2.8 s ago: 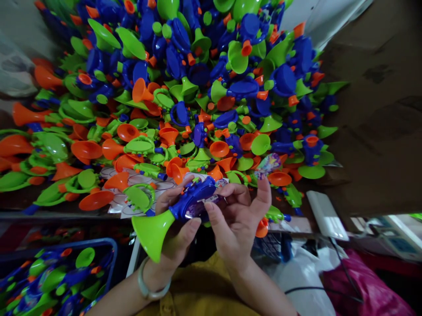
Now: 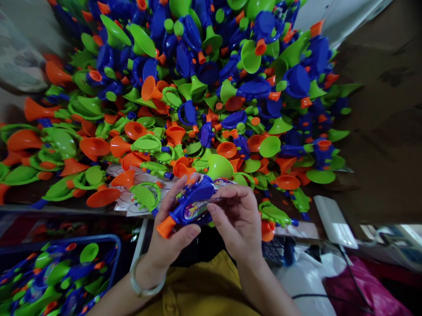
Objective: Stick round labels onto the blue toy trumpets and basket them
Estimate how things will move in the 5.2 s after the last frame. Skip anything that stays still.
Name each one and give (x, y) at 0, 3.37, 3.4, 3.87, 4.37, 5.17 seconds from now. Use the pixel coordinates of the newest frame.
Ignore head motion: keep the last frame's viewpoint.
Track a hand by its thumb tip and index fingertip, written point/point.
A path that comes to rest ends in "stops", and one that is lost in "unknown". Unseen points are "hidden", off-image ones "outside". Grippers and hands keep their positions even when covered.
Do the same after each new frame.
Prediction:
blue toy trumpet with green bell: (195, 198) (54, 313) (58, 311) hidden hidden hidden
partly used sticker sheet: hidden (191, 240) (191, 240) (200, 214) (202, 182) (223, 212)
multicolored oval sticker: hidden hidden hidden (215, 247) (229, 189) hidden
purple oval sticker: hidden hidden hidden (200, 238) (214, 190) hidden
multicolored oval sticker: hidden hidden hidden (186, 228) (199, 191) hidden
purple oval sticker: hidden hidden hidden (171, 218) (184, 195) hidden
left hand: (194, 223)/(180, 179) (93, 288)/(82, 284) (92, 284)/(83, 280) (164, 203)/(171, 190) unknown

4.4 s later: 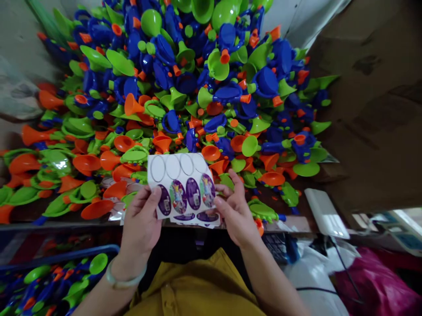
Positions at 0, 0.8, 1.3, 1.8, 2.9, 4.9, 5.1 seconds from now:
blue toy trumpet with green bell: (191, 140) (191, 140) (191, 140) (191, 140) (191, 140) hidden (178, 195)
partly used sticker sheet: (181, 187) (197, 213) (197, 218) (189, 214) (208, 186) (202, 174) (202, 174)
multicolored oval sticker: (207, 190) hidden hidden hidden hidden (242, 147) (235, 149)
purple oval sticker: (193, 193) hidden hidden hidden hidden hidden (190, 206)
multicolored oval sticker: (178, 196) hidden hidden hidden (216, 187) hidden (211, 176)
purple oval sticker: (164, 200) hidden hidden hidden (219, 198) hidden hidden
right hand: (211, 196)/(225, 171) (209, 200)/(208, 186) (205, 207)/(198, 205) unknown

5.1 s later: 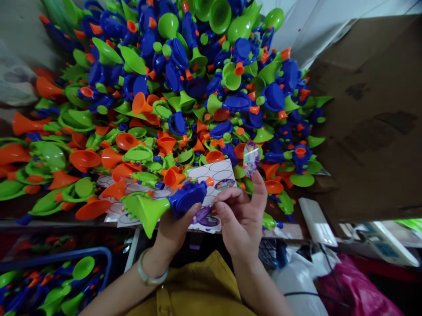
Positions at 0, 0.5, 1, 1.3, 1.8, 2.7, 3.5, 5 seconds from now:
blue toy trumpet with green bell: (183, 199) (189, 203) (189, 203) (188, 204) (187, 204) (183, 209) (185, 205) (178, 203)
multicolored oval sticker: (251, 159) (236, 161) (229, 160) (231, 159) (242, 160) (201, 188) (187, 214) (181, 209)
purple oval sticker: (204, 212) (196, 211) (196, 210) (197, 212) (196, 211) hidden hidden hidden
left hand: (199, 200)/(192, 187) (201, 219)/(187, 186) (197, 216)/(186, 186) (195, 211)/(186, 187) (193, 213)/(182, 187) (190, 220)/(178, 188) (188, 230)/(179, 191) (181, 217)/(174, 193)
right hand: (217, 200)/(253, 171) (209, 201)/(240, 173) (207, 201)/(236, 173) (207, 199)/(235, 173) (209, 194)/(252, 175) (194, 258)/(201, 214) (199, 201)/(204, 201) (196, 190)/(206, 178)

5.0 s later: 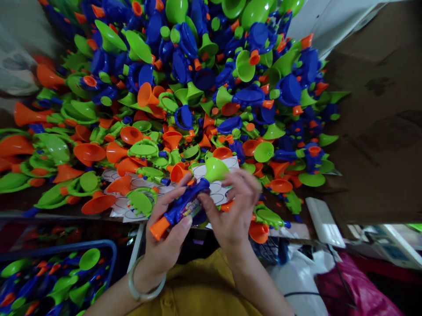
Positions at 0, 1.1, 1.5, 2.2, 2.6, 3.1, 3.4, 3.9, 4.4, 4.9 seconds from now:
blue toy trumpet with green bell: (187, 201) (142, 168) stops
blue toy trumpet with green bell: (237, 150) (237, 150) (237, 150) (237, 150) (237, 150) (237, 150) (237, 150) (237, 150) (244, 146) (220, 198)
partly used sticker sheet: (218, 176) (219, 184) (212, 202) (200, 221) (206, 222) (204, 214) (214, 212) (220, 192) (223, 193) (230, 195)
multicolored oval sticker: hidden (227, 188) (224, 210) (241, 199) (251, 193) (248, 214) (255, 252) (285, 136) (262, 117) (278, 145)
purple oval sticker: hidden (230, 200) (224, 218) (214, 238) (219, 238) (222, 228) (225, 236) (233, 208) (241, 178) (250, 143)
left hand: (191, 216)/(184, 191) (221, 176)/(226, 158) (218, 179)/(224, 167) (202, 177)/(201, 168) (204, 176)/(203, 166) (208, 175)/(206, 166) (211, 169)/(213, 164) (238, 179)/(240, 180) (224, 198)/(229, 191) (229, 214)/(246, 210)
right hand: (207, 188)/(219, 176) (235, 184)/(242, 173) (230, 206)/(229, 199) unknown

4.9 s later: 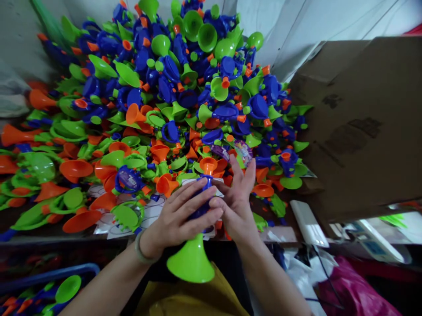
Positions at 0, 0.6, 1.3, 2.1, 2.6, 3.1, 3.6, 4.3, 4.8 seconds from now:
blue toy trumpet with green bell: (200, 203) (180, 205) (183, 204) (183, 202) (190, 200) (184, 205) (186, 206) (186, 201) (179, 201)
multicolored oval sticker: (242, 153) (241, 163) (238, 166) (237, 168) (234, 159) (213, 185) (191, 213) (190, 207) (184, 207)
purple oval sticker: (220, 152) (190, 213) (190, 210) (192, 208) (194, 208) hidden hidden hidden hidden
left hand: (207, 217)/(218, 210) (183, 240)/(174, 185) (189, 217)/(180, 187) (187, 211)/(178, 189) (184, 201)/(184, 184) (192, 219)/(181, 187) (187, 228)/(181, 188) (183, 213)/(178, 186) (179, 213)/(170, 190)
right hand: (214, 192)/(259, 153) (203, 200)/(252, 168) (201, 202)/(251, 172) (202, 198)/(251, 180) (213, 189)/(257, 164) unknown

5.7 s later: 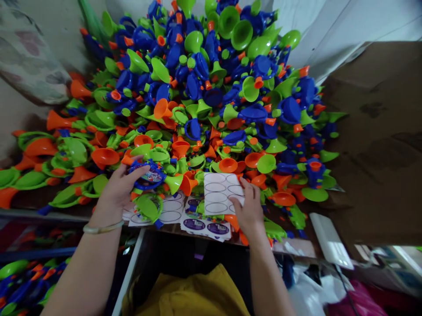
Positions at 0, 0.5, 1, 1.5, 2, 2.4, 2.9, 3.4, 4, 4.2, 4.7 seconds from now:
partly used sticker sheet: (224, 194) (176, 252) (153, 282) (159, 253) (158, 211) (144, 216) (153, 216) stops
full sticker sheet: (205, 223) (205, 223) (205, 223) (205, 223) (205, 223) (202, 219) (205, 222) (188, 238) (199, 241) (200, 238) (200, 244)
green toy trumpet with orange bell: (148, 207) (148, 207) (148, 207) (147, 194) (149, 197) stops
right hand: (233, 195)/(238, 179) (197, 234)/(197, 206) (172, 254)/(170, 239) (178, 232)/(175, 225) (177, 201)/(172, 191) (201, 233)/(190, 226) (225, 224)/(217, 227) (212, 239)/(207, 220) (219, 226)/(217, 224) (225, 223)/(219, 224) (203, 231)/(197, 233)

